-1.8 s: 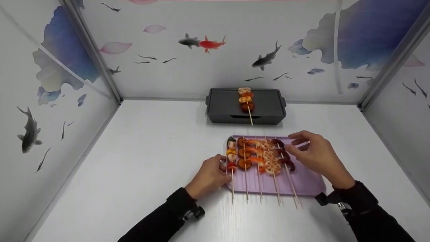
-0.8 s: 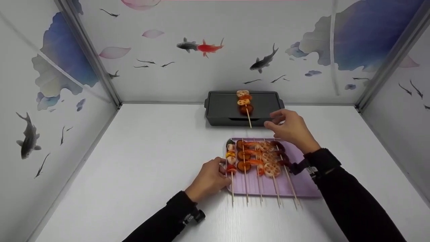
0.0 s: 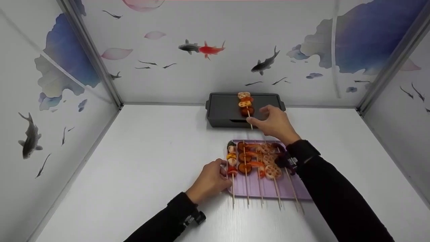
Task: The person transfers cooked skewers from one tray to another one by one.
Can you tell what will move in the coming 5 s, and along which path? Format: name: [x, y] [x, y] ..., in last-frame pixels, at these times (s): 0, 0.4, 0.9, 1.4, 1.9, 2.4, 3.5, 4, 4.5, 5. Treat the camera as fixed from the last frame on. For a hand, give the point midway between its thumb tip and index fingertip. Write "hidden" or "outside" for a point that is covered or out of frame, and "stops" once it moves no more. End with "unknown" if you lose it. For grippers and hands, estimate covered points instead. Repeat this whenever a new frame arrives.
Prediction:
right hand: [259, 117] [252, 116] [251, 118] [251, 119] [252, 121] [252, 124] [254, 125] [255, 127] [256, 128] [260, 133]

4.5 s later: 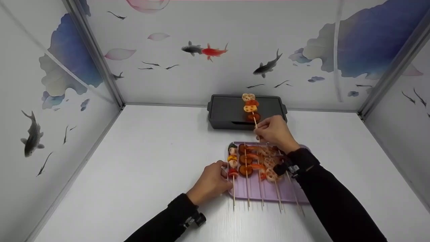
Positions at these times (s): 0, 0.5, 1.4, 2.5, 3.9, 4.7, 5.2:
mixed lotus root and mushroom skewer: [252, 112] [255, 115] [262, 128] [281, 136] [295, 147] [297, 154] [298, 158]
right hand: [258, 131] [262, 135] [271, 150] [290, 161] [303, 173] [305, 179] [307, 184]

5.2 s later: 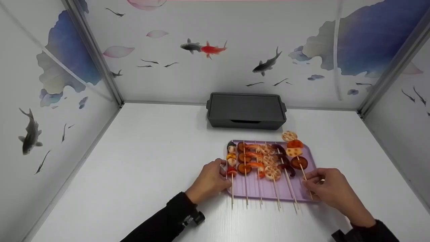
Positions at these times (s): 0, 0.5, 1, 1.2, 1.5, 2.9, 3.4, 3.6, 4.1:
mixed lotus root and mushroom skewer: [297, 157] [298, 161] [300, 163] stops
right hand: [305, 182] [308, 187] stops

